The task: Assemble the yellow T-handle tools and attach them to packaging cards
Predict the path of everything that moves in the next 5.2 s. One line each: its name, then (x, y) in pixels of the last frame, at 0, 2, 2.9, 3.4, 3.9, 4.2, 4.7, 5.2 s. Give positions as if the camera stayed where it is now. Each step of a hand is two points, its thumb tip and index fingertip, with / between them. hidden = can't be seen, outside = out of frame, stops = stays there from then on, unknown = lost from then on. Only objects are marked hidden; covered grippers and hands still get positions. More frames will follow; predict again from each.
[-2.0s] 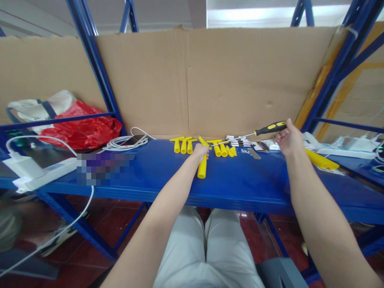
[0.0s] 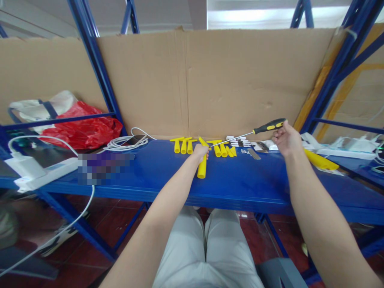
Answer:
yellow T-handle tool: (203, 159) (204, 159) (206, 158) (213, 158) (214, 158) (214, 158) (221, 151) (221, 148)
black and yellow screwdriver: (254, 131) hidden (225, 159) stops
left hand: (209, 149)/(210, 148) (209, 149)/(211, 147) (212, 151)/(210, 139) (217, 157)/(223, 147) (218, 156)/(226, 148) (219, 156)/(227, 148) stops

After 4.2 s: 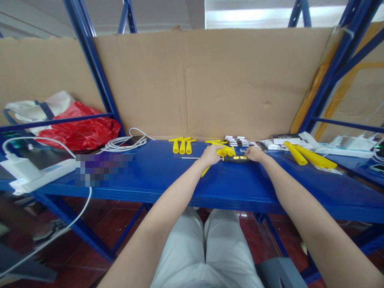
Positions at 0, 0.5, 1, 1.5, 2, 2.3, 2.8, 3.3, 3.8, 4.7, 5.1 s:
yellow T-handle tool: (213, 158) (219, 151) (220, 148) (220, 148) (221, 147) (221, 146) (223, 147) (223, 141) (214, 152) (218, 156) (218, 157)
left hand: (217, 156)/(226, 148) (219, 156)/(227, 149) (220, 155)/(228, 149) (219, 154)/(228, 147) (219, 154)/(229, 147) (219, 154)/(228, 146) (218, 156)/(229, 144) (217, 153)/(231, 141) (219, 150)/(219, 131) (227, 153)/(226, 139) (229, 154)/(228, 139)
right hand: (248, 156)/(244, 157) (236, 146)/(235, 148) (231, 149)/(230, 151) (228, 148)/(231, 147) (229, 149)/(230, 144) (229, 148)/(230, 144) (231, 147)/(231, 141) (233, 142)/(233, 137) (251, 149)/(249, 151) stops

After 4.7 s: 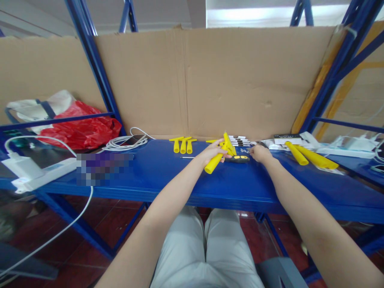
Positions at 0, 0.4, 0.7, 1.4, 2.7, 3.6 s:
yellow T-handle tool: (218, 156) (219, 156) (220, 158) (218, 161) (211, 153) (211, 155)
black and yellow screwdriver: (225, 158) (225, 158) (225, 158) (225, 158) (226, 154) (281, 135)
left hand: (228, 153)/(227, 138) (229, 154)/(229, 139) (231, 155)/(231, 140) (230, 159)/(230, 142) (216, 146)/(211, 136) (216, 148)/(213, 138)
right hand: (252, 153)/(249, 155) (251, 151)/(248, 152) (236, 141)/(237, 143) (229, 143)/(232, 143) (241, 159)/(241, 154) (311, 126)/(308, 128)

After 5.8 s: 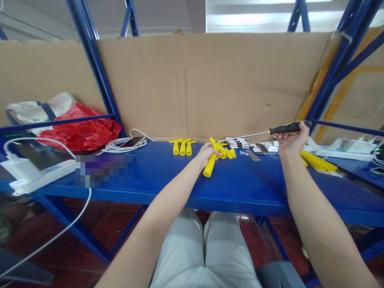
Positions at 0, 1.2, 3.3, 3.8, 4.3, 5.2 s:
black and yellow screwdriver: hidden (265, 129) (257, 130) (257, 132) stops
left hand: (220, 152)/(216, 142) (219, 151)/(213, 140) (211, 152)/(208, 141) stops

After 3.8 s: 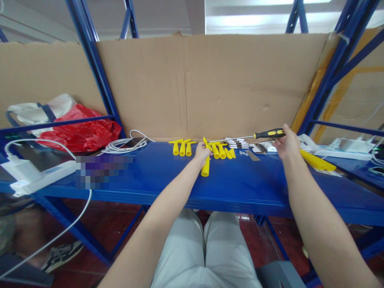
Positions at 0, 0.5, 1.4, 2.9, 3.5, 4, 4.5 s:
black and yellow screwdriver: (256, 132) (256, 134) (256, 135) (256, 135) (255, 132) (257, 134) (256, 143)

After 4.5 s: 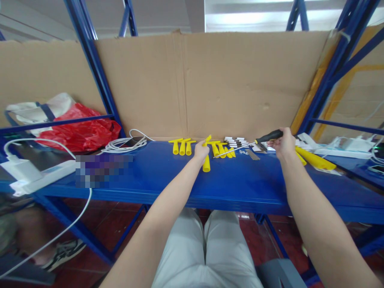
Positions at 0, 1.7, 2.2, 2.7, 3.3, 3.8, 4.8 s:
yellow T-handle tool: (206, 156) (218, 160) (218, 159) (218, 159) (218, 158) (218, 159) (189, 141)
black and yellow screwdriver: (256, 142) (233, 160) stops
black and white packaging card: (265, 146) (265, 146) (263, 144) (260, 141) (234, 138) (227, 140) (225, 142)
left hand: (209, 150)/(206, 140) (220, 152)/(219, 146) (214, 151)/(214, 144) (213, 150)/(213, 144) (212, 147)/(212, 145) (224, 157)/(217, 156) (191, 135)/(186, 138)
right hand: (279, 128)/(279, 132) (262, 153)/(261, 153) unknown

